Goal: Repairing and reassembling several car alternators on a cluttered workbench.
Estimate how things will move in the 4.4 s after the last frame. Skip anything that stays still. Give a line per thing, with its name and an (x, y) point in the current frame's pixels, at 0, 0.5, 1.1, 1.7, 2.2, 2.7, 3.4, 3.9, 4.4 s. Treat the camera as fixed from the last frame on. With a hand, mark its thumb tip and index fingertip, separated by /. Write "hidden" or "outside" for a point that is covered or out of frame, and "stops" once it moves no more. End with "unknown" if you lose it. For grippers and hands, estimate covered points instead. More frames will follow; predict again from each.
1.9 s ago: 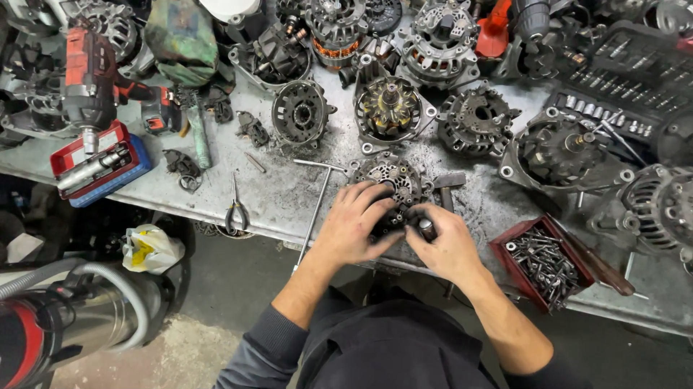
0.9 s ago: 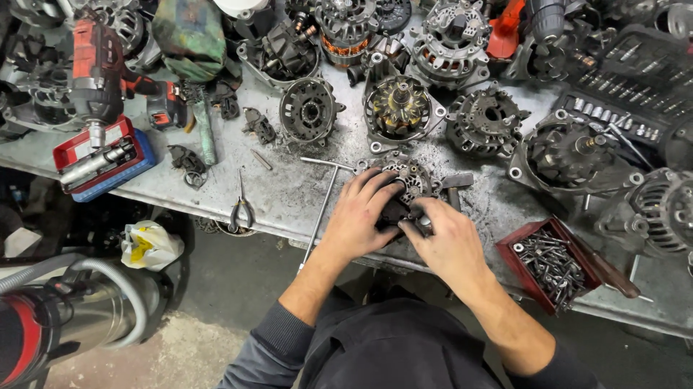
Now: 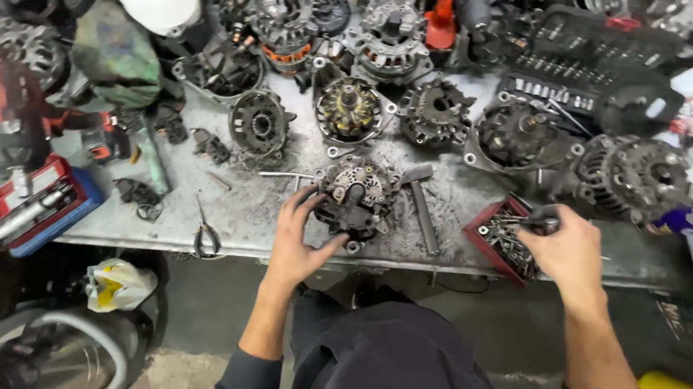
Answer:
black voltage regulator: (349, 215) (349, 215) (349, 215) (351, 214) (352, 211) (360, 238) (330, 275) (170, 173) (175, 163)
red-handled screwdriver: (533, 224) (568, 200) (444, 193) (451, 199) stops
left hand: (344, 238)/(323, 198) (335, 228)/(329, 207) (339, 232)/(336, 210) (337, 231)/(334, 211) (344, 231)/(337, 215) (342, 257)/(341, 238) (302, 287)/(304, 269) (170, 173)/(163, 171) (305, 223)/(302, 204)
right hand: (525, 233)/(541, 220) (623, 179)/(624, 167) (441, 235)/(438, 213) (396, 240)/(410, 209) (359, 231)/(376, 193) (374, 253)/(395, 221) (328, 298)/(338, 245) (342, 300)/(347, 271) (349, 300)/(357, 270)

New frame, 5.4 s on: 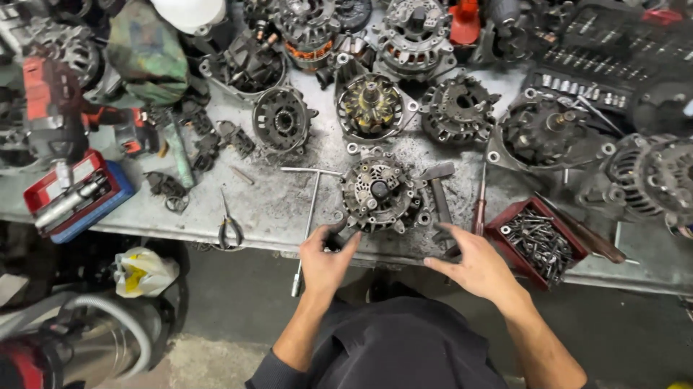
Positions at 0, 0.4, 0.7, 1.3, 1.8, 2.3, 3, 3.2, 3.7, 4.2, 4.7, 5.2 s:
alternator with perforated rectifier plate: (378, 193) (378, 191) (382, 195) (383, 193) (395, 214) (407, 218) (396, 210) (399, 215) (392, 209) stops
left hand: (360, 237)/(346, 228) (360, 242)/(348, 230) (381, 249)/(369, 242) (345, 183)/(348, 164) (349, 193)/(360, 207) (343, 218)/(360, 221) (381, 213)/(364, 190) (379, 217)/(366, 190) (367, 219)/(354, 192) stops
right hand: (430, 264)/(439, 227) (426, 215)/(427, 206) (439, 198)/(436, 196) (433, 189)/(422, 171) (417, 170)/(428, 186) (442, 192)/(427, 193) (430, 211)/(419, 188) (438, 228)/(434, 206) (602, 260)/(616, 257) (594, 289)/(624, 290) (541, 216)/(547, 205) (522, 186)/(538, 197)

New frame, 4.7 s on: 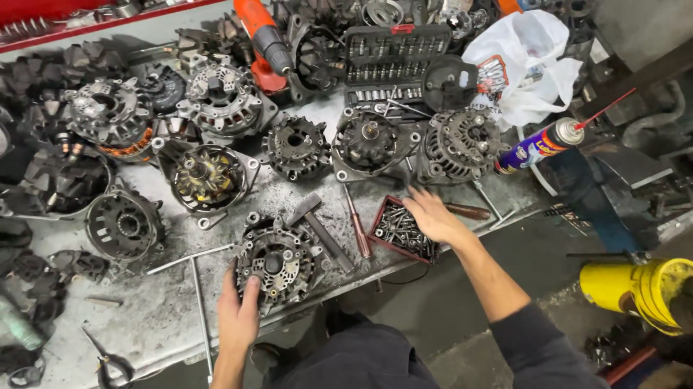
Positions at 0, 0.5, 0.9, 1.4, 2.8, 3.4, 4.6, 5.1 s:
alternator with perforated rectifier plate: (275, 263) (276, 264) (275, 264) (277, 261) (277, 263) (276, 264) (287, 243) (289, 243)
short T-handle socket wrench: (408, 164) (408, 164) (406, 169) (403, 173) (329, 246) (290, 216) (291, 233) (298, 238)
left hand: (254, 281)/(237, 260) (254, 284)/(234, 260) (252, 283)/(237, 259) (254, 281)/(238, 260) (298, 310)/(242, 235) (301, 308)/(241, 243) (299, 287)/(250, 222) (288, 290)/(243, 223)
right hand: (406, 201)/(412, 187) (384, 182)/(404, 182) (383, 178)/(396, 187) (386, 184)/(396, 183) (344, 244)/(363, 237) (304, 212)/(296, 195) (295, 214)/(297, 223) (279, 241)/(291, 232)

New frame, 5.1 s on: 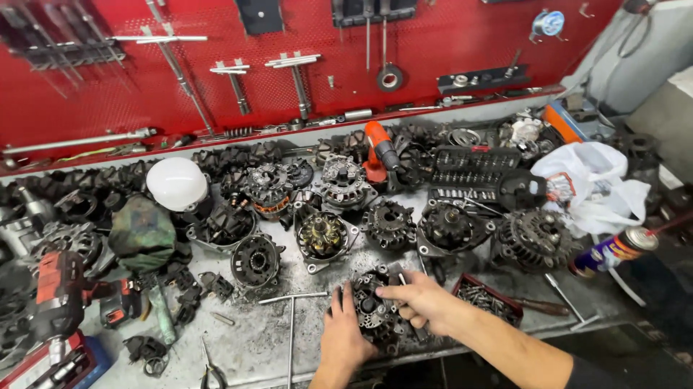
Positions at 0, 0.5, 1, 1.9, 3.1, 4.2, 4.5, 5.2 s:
alternator with perforated rectifier plate: (378, 307) (377, 307) (380, 309) (375, 308) (377, 321) stops
short T-handle socket wrench: (403, 283) (410, 280) (400, 284) (400, 302) (399, 317) (422, 306) (410, 325) (400, 311)
left hand: (371, 353)/(345, 283) (371, 355)/(349, 284) (369, 358)/(355, 283) (377, 357)/(350, 287) (347, 357)/(370, 282) (372, 363)/(353, 292) (353, 361)/(365, 286) (367, 367)/(362, 288)
right hand: (382, 291)/(390, 287) (383, 298)/(400, 287) (400, 323)/(403, 308) (389, 293)/(398, 279) (414, 335)/(395, 336) (409, 301)/(414, 303) (407, 342)/(413, 322) (392, 307)/(397, 313)

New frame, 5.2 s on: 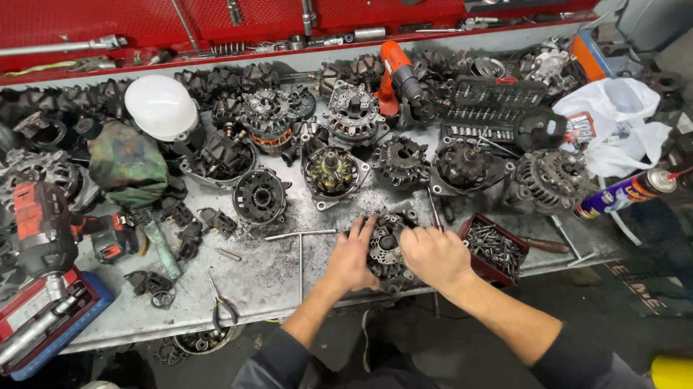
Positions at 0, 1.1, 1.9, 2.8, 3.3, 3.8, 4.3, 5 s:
short T-handle socket wrench: (417, 240) (417, 260) (429, 251) (422, 250) (401, 235) (421, 245) (410, 239) (417, 253)
left hand: (376, 290)/(373, 216) (360, 278)/(386, 213) (377, 286)/(375, 214) (362, 284)/(385, 214) (355, 281)/(385, 215) (357, 281)/(384, 212) (359, 280)/(383, 211) (368, 287)/(381, 214)
right hand: (408, 236)/(413, 242) (423, 284)/(408, 255) (404, 261)/(416, 246) (423, 234)/(408, 243) (412, 261)/(417, 259) (421, 266)/(426, 226) (397, 264)/(399, 259) (398, 262)/(428, 275)

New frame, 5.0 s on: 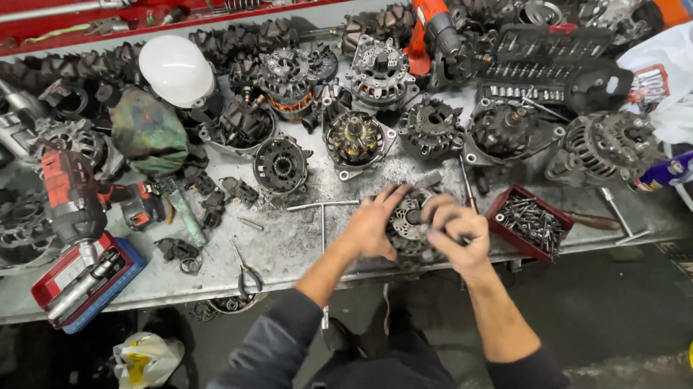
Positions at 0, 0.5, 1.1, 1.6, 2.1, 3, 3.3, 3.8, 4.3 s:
short T-handle socket wrench: (446, 227) (459, 241) (459, 214) (438, 206) (455, 237) (454, 231) (447, 216) (461, 217) (469, 207)
left hand: (392, 259)/(408, 184) (385, 257)/(414, 184) (390, 255)/(411, 181) (389, 253)/(409, 182) (392, 253)/(411, 180) (381, 251)/(409, 182) (388, 254)/(398, 182) (420, 262)/(399, 191) (454, 251)/(395, 194)
right hand: (426, 236)/(457, 250) (475, 244)/(452, 243) (429, 219)/(437, 207) (445, 215)/(431, 210) (439, 210)/(452, 237) (460, 239)/(438, 252) (453, 204)/(447, 208) (439, 213)/(462, 223) (450, 211)/(489, 228)

